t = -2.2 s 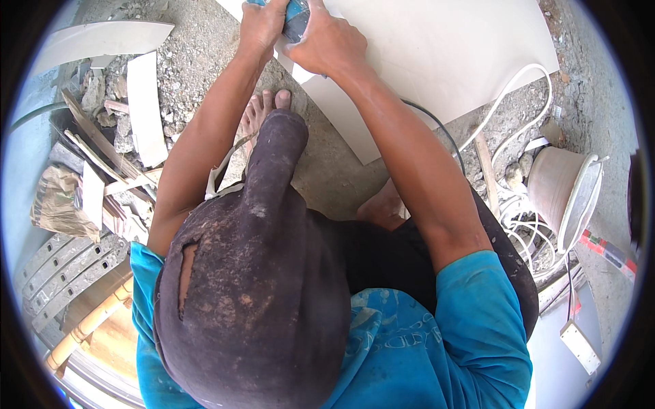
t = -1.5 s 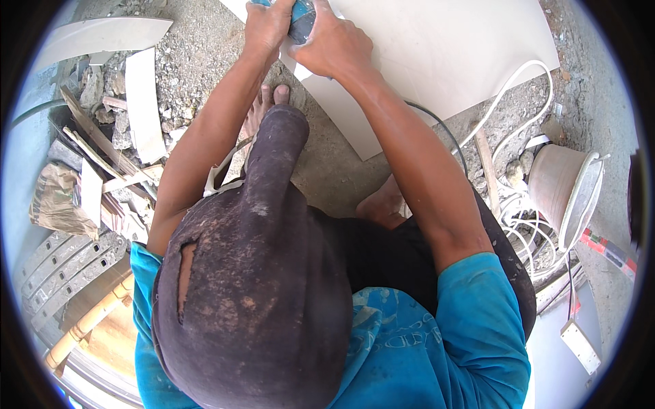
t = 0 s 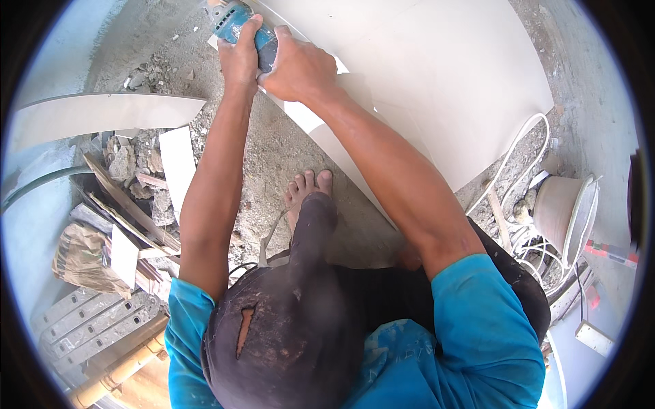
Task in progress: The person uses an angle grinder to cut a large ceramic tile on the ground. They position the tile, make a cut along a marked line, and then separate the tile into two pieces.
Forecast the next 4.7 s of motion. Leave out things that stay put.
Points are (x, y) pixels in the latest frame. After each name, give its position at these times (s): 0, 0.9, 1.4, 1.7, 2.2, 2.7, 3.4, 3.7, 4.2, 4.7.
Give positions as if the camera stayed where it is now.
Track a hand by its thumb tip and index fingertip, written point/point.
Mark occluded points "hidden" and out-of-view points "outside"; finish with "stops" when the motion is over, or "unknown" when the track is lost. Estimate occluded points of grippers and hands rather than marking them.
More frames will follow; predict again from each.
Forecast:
blue angle grinder with yellow disc: (246, 29) (239, 16) (241, 16) (242, 16) (242, 18) (246, 19) (249, 22) (252, 25) (253, 26) (257, 29)
left hand: (259, 19)/(246, 24) (249, 6)/(247, 11) (250, 6)/(248, 16) (252, 8)/(249, 17) (254, 8)/(251, 18) (254, 11)/(250, 17) (258, 13)/(257, 19) (263, 15)/(260, 25) (263, 16)/(265, 23) (268, 19)/(268, 27)
right hand: (266, 79)/(284, 33) (263, 58)/(278, 20) (258, 58)/(277, 30) (261, 61)/(279, 33) (264, 59)/(280, 31) (265, 61)/(283, 35) (269, 66)/(287, 37) (274, 69)/(291, 39) (273, 70)/(292, 44) (281, 75)/(297, 45)

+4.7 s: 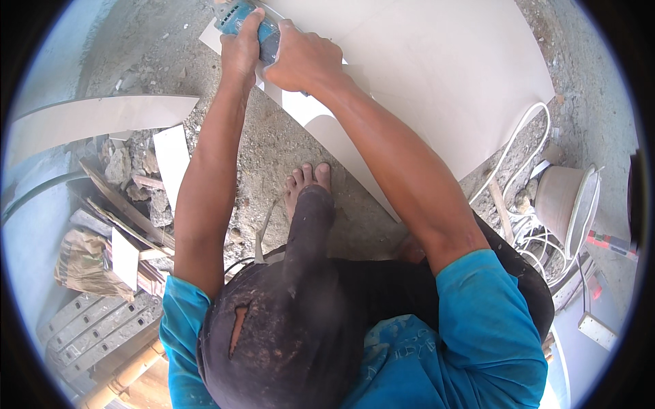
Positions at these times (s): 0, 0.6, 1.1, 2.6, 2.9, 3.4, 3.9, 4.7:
blue angle grinder with yellow disc: (248, 24) (250, 26) (257, 31) (263, 35) (265, 36) (269, 39) (273, 42) (278, 49)
left hand: (258, 12)/(259, 21) (261, 14)/(263, 23) (268, 18)/(267, 26) (277, 25)/(272, 32) (280, 27)/(277, 32) (284, 30)/(279, 36) (288, 33)/(280, 38) (293, 39)/(287, 43)
right hand: (274, 69)/(289, 38) (276, 72)/(292, 42) (285, 77)/(298, 46) (296, 82)/(306, 55) (295, 85)/(309, 58) (303, 95)/(313, 65) (305, 98)/(317, 68) (309, 102)/(323, 72)

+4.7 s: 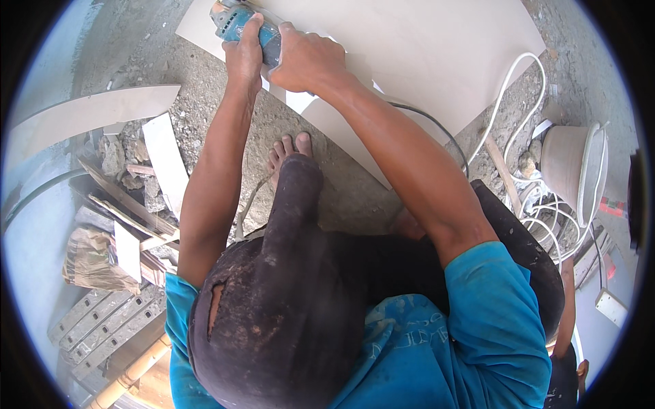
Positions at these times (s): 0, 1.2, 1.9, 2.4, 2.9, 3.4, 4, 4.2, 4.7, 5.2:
blue angle grinder with yellow disc: (246, 29) (258, 36) (263, 38) (266, 41) (267, 42) (270, 43) (267, 43) (266, 41) (223, 12) outside
left hand: (258, 17)/(258, 23) (270, 24)/(270, 29) (274, 26)/(274, 32) (281, 30)/(271, 38) (283, 31)/(271, 41) (285, 32)/(270, 41) (282, 31)/(266, 42) (277, 30)/(263, 39) (282, 110)/(255, 70) (257, 86)/(237, 59)
right hand: (278, 72)/(291, 43) (291, 85)/(305, 55) (295, 87)/(310, 57) (299, 92)/(313, 60) (303, 93)/(314, 62) (309, 91)/(316, 63) (306, 92)/(315, 64) (305, 89)/(310, 58) (253, 83)/(267, 27) (220, 69)/(245, 8)

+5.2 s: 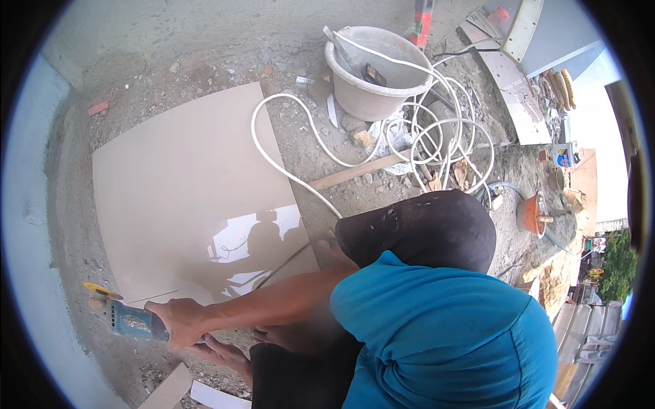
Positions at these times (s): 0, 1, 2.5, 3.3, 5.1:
blue angle grinder with yellow disc: (130, 320) (289, 142) (307, 106) (311, 111) (311, 111)
large glossy beige ceramic tile: (194, 204) (194, 204) (194, 204) (192, 242) (206, 217)
left hand: (204, 334)/(185, 327) (164, 218)/(179, 214) (157, 354)/(162, 358) (124, 292)/(136, 298) (161, 329)/(174, 326)
right hand: (181, 344)/(157, 308) (311, 195)/(321, 140) (302, 145)/(326, 116) (296, 188)/(309, 172) (291, 138)/(299, 138)

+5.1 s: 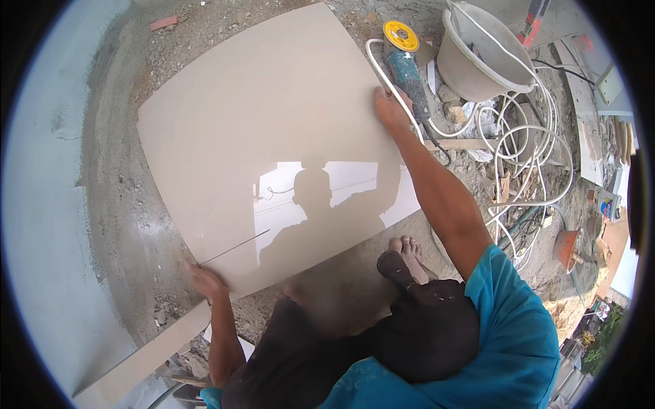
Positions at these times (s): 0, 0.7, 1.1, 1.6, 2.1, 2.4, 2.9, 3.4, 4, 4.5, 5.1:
blue angle grinder with yellow disc: (405, 70) (405, 70) (405, 70) (406, 69) (410, 66) (417, 64) (436, 59) (498, 129) (504, 171) (540, 169) (563, 214)
large glossy beige ceramic tile: (274, 151) (280, 148) (282, 149) (288, 145) (293, 164) (293, 161) (295, 169) (294, 165) (303, 171) (303, 171) (309, 154)
left hand: (187, 263)/(201, 260) (203, 258)/(209, 258) (210, 257)/(216, 256) (214, 258)/(221, 255) (220, 259)/(226, 256) (223, 259)/(230, 257) (222, 259)/(229, 262) (226, 260)/(229, 259) (261, 279)/(255, 277) (387, 225)/(392, 228) (429, 150)/(423, 129)
right hand: (381, 91)/(387, 94) (380, 85)/(384, 88) (379, 98)/(386, 87) (413, 92)/(430, 81) (408, 95)/(433, 81) (418, 93)/(442, 79) (432, 89)/(437, 80) (478, 179)/(489, 139) (490, 221)/(482, 185) (524, 218)/(514, 183) (541, 257)/(540, 227)

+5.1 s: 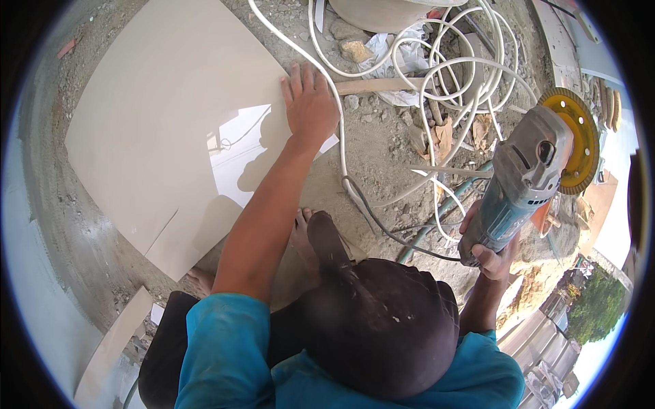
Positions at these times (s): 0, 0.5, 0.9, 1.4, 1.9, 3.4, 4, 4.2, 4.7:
blue angle grinder with yellow disc: (519, 186) (511, 190) (500, 181) (455, 137) (443, 136) (403, 127) (366, 114) (328, 148) (89, 125)
large glossy beige ceramic tile: (189, 133) (194, 126) (192, 137) (199, 144) (199, 145) (184, 128) (183, 169) stops
left hand: (327, 97)/(314, 73) (333, 98)/(337, 88) (275, 173)/(273, 159) (155, 270)/(168, 275) (157, 270)/(168, 270) (195, 271)/(201, 276) (176, 291)/(179, 292) (129, 284)/(131, 278) (108, 244)/(127, 209)
right hand: (476, 248)/(485, 195) (472, 249)/(476, 202) (464, 237)/(468, 190) (428, 215)/(423, 157) (417, 216)/(414, 160) (394, 229)/(391, 157) (371, 216)/(357, 151) (338, 228)/(333, 166) (74, 203)/(83, 149)

